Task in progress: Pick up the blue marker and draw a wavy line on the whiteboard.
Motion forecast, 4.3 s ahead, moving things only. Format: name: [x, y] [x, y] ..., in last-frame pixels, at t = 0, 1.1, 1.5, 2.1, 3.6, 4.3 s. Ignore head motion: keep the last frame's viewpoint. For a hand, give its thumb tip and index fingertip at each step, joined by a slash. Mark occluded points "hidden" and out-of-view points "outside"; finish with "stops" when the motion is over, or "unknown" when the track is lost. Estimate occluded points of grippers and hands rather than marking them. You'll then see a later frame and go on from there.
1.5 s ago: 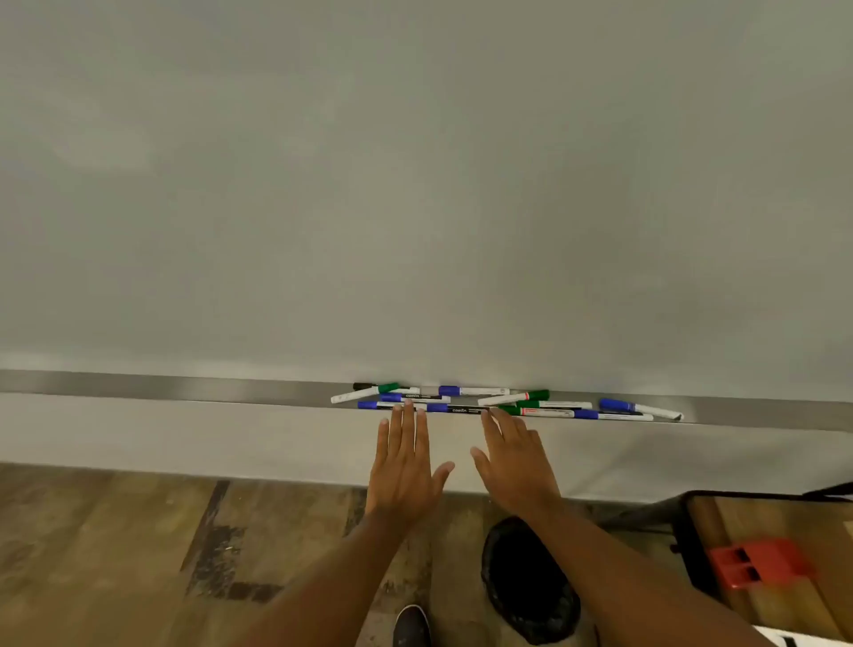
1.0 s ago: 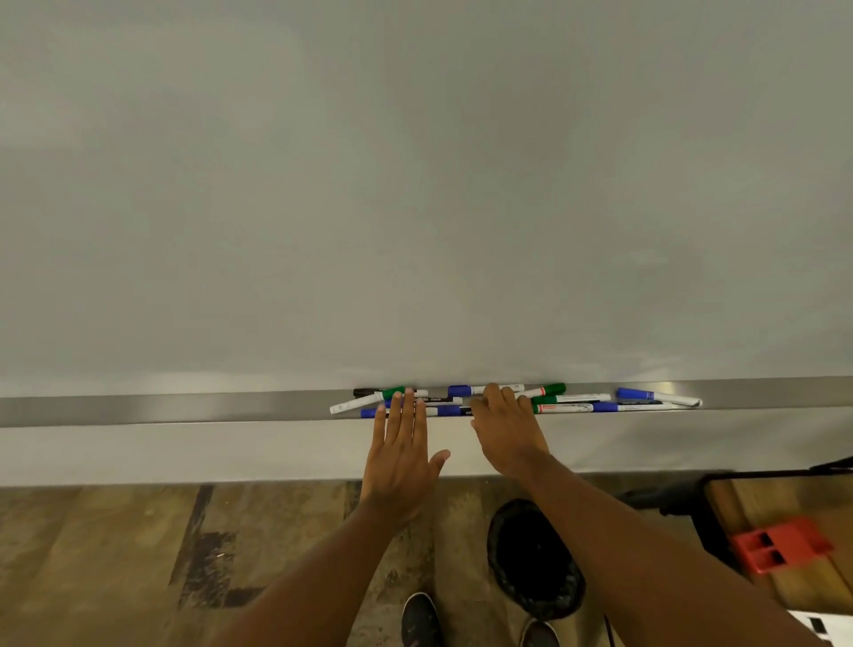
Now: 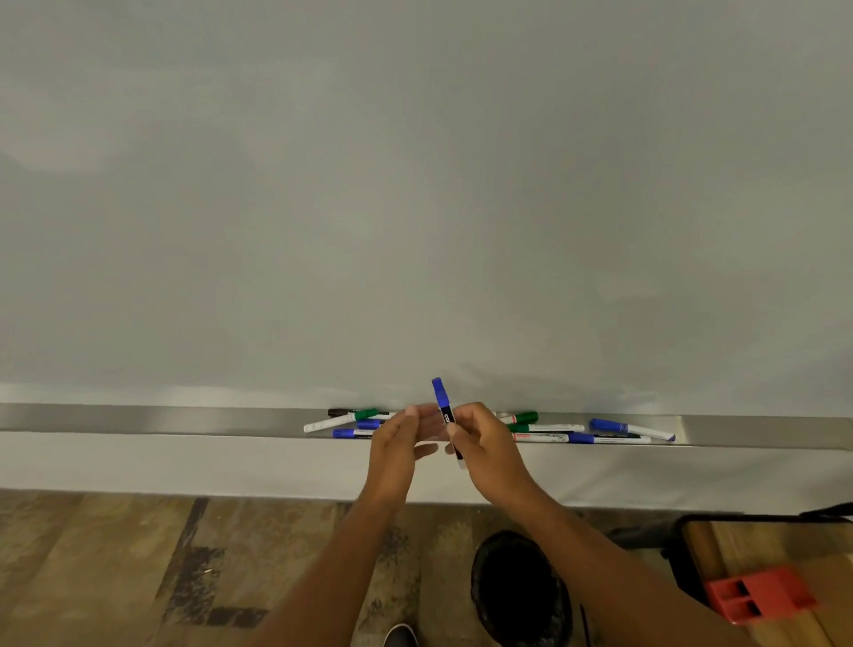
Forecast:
blue marker with black label: [449, 420] [498, 483] [518, 487] [555, 503] hidden [666, 146]
blue marker cap: [440, 392] [395, 395] [420, 410] [447, 427] hidden hidden
left hand: [412, 406]/[438, 407] [386, 391]/[397, 386] [437, 426]/[434, 420] [440, 424]/[440, 421] unknown
right hand: [452, 424]/[445, 421] [498, 482]/[480, 497] [514, 476]/[495, 482] [546, 490]/[532, 481] unknown

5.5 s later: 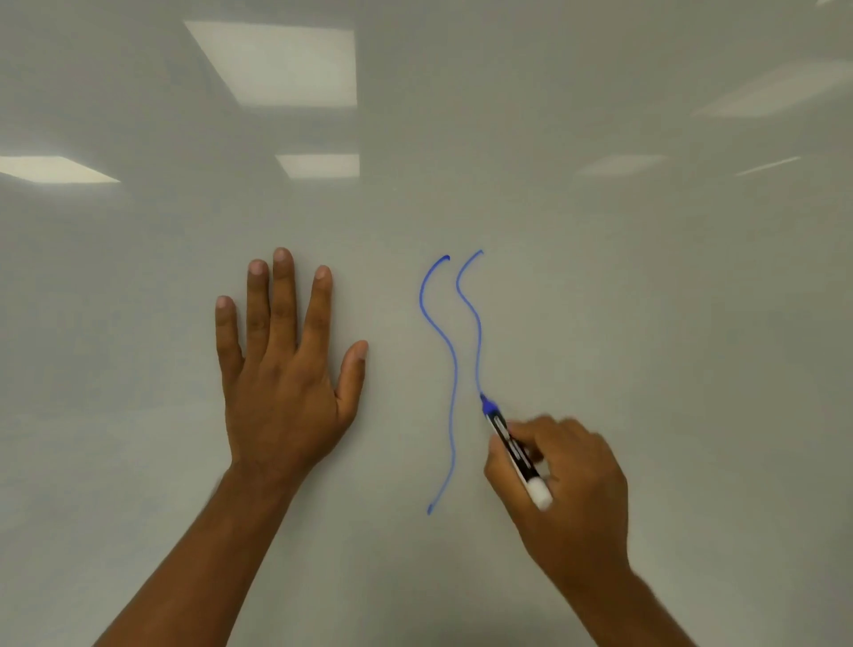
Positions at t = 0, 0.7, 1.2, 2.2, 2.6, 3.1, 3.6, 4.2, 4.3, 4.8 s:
blue marker with black label: [516, 452] [525, 601] outside outside outside outside outside outside outside outside
left hand: [349, 342]/[309, 274] [346, 344]/[303, 277] outside outside outside outside outside outside outside outside
right hand: [512, 443]/[519, 445] [500, 605]/[502, 583] outside outside outside outside outside outside outside outside

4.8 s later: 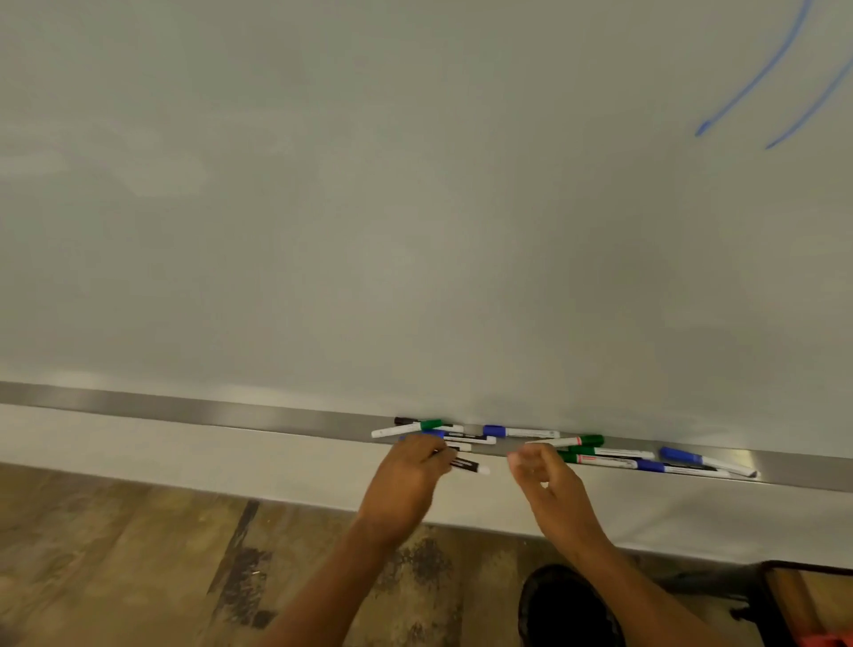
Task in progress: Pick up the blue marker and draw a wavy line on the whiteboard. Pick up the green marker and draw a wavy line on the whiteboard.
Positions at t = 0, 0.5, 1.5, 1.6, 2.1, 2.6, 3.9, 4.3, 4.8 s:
blue marker with black label: [460, 463] [333, 426] [319, 433] stops
slim green marker with black label: [407, 428] [407, 428] [407, 428] [407, 428] [407, 424] [444, 415] [644, 435] [671, 488] [673, 479]
slim green marker cap: [432, 424] [432, 424] [432, 424] [432, 424] [430, 422] [454, 391] [654, 411] [504, 332] [524, 436]
left hand: [444, 478]/[455, 459] [302, 442]/[323, 428] [350, 427]/[356, 427] [369, 422]/[373, 424] [378, 426]/[389, 426] [434, 445]/[438, 440] [603, 387]/[636, 392] [471, 331]/[485, 328] [511, 440]/[512, 433]
right hand: [510, 458]/[510, 452] [476, 497]/[498, 449] [469, 490]/[495, 452] [471, 490]/[496, 452] [472, 494]/[496, 452] [469, 434]/[489, 415] [635, 422]/[617, 451] [655, 478]/[632, 464] [661, 471]/[638, 476]

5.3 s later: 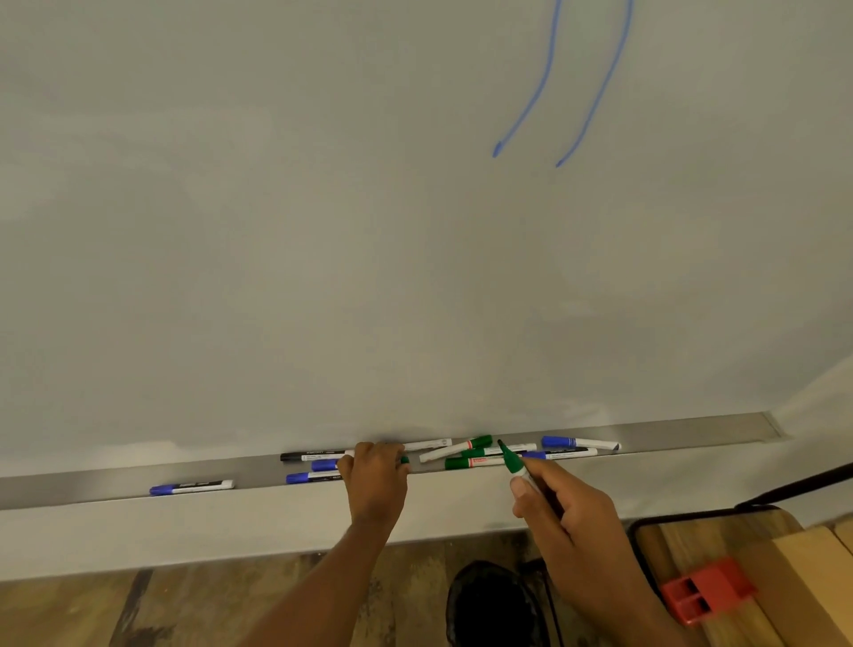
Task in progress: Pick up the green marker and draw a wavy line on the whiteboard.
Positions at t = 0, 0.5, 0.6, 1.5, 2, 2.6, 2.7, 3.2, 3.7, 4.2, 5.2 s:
slim green marker with black label: [530, 486] [538, 399] [533, 369] outside [552, 6] outside outside outside [503, 197] [539, 280] [524, 473]
left hand: [402, 459]/[404, 455] [429, 371]/[413, 336] [426, 303]/[401, 249] outside outside outside outside outside outside outside [407, 462]/[406, 461]
right hand: [515, 485]/[512, 470] [536, 396]/[513, 383] [559, 359]/[528, 318] outside outside outside outside outside [483, 196]/[484, 194] [543, 278]/[530, 266] [534, 479]/[524, 459]

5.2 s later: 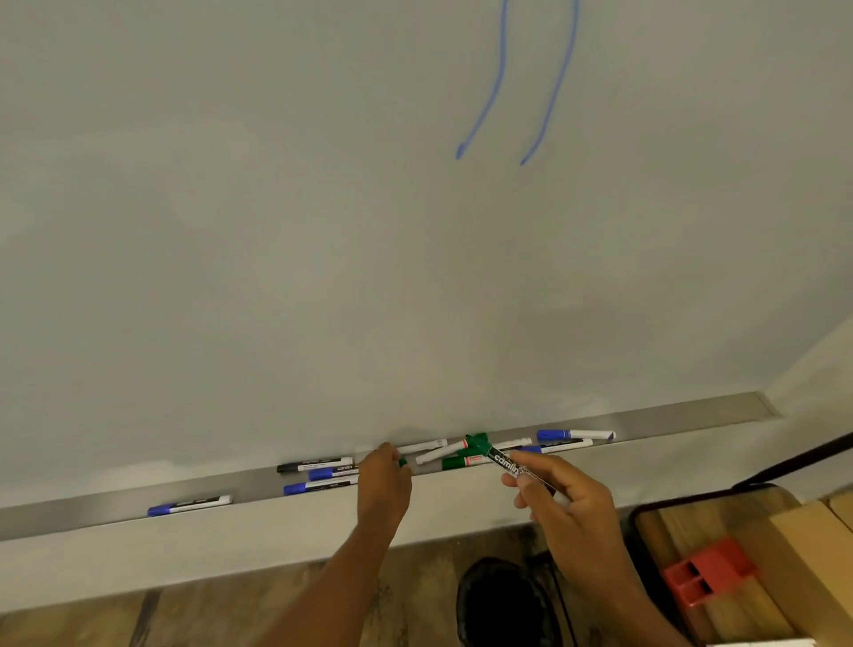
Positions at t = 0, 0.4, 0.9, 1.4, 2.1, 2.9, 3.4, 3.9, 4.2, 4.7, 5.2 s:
slim green marker with black label: [514, 470] [520, 484] [494, 497] [492, 501] [492, 530] [517, 629] [501, 617] stops
slim green marker cap: [403, 462] [418, 462] [447, 462] [464, 472] [485, 505] [516, 588] hidden hidden hidden hidden hidden
thick green marker with red band: [478, 459] [478, 459] [478, 459] [478, 459] [478, 459] [478, 459] [478, 459] [478, 459] [478, 459] [453, 463] [457, 439]
thick green marker cap: [453, 463] [453, 463] [453, 463] [453, 463] [453, 463] [453, 463] [453, 463] [453, 463] [453, 463] [447, 465] [443, 432]
left hand: [403, 465]/[402, 464] [401, 458]/[401, 454] [434, 458]/[445, 450] [451, 468]/[462, 457] [473, 493]/[477, 485] outside/[467, 643] [471, 635]/[469, 615] [467, 569]/[459, 541] [439, 514]/[419, 473] [424, 519]/[407, 466] [420, 462]/[414, 431]
right hand: [524, 474]/[513, 456] [530, 487]/[520, 469] [505, 502]/[498, 482] [501, 512]/[495, 497] [516, 552]/[511, 579] [533, 630]/[547, 644] [538, 619]/[545, 611] [499, 534]/[501, 525] [465, 475]/[460, 463] [453, 474]/[454, 463] [443, 440]/[440, 436]

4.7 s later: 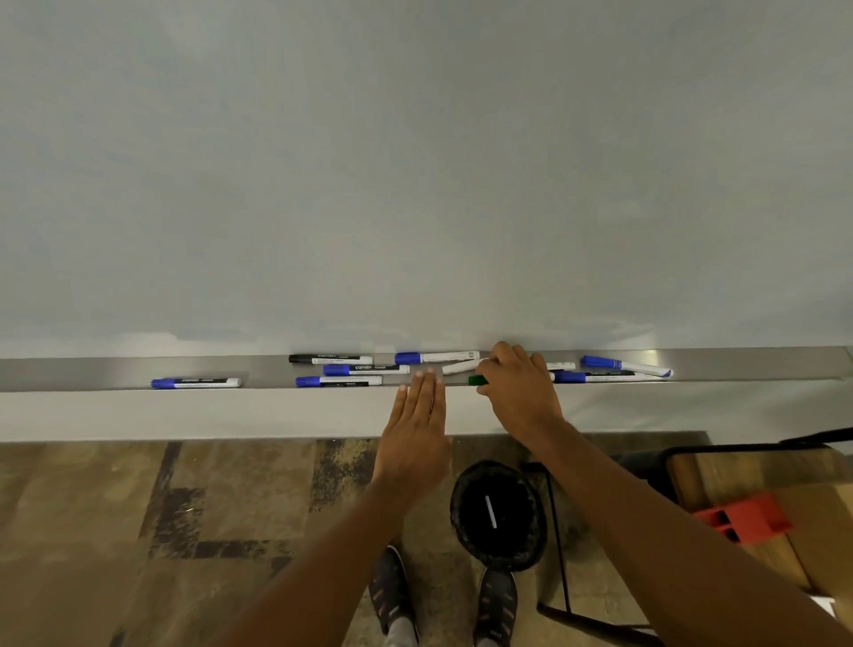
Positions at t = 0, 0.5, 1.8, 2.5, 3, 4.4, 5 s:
thick green marker with red band: [488, 380] [511, 360] [585, 387] hidden hidden hidden outside
thick green marker cap: [477, 380] [490, 348] [371, 56] hidden hidden hidden hidden
left hand: [445, 430]/[434, 376] [459, 378]/[454, 341] [395, 13]/[436, 14] unknown
right hand: [483, 390]/[486, 379] [491, 358]/[486, 351] [585, 354]/[572, 293] unknown

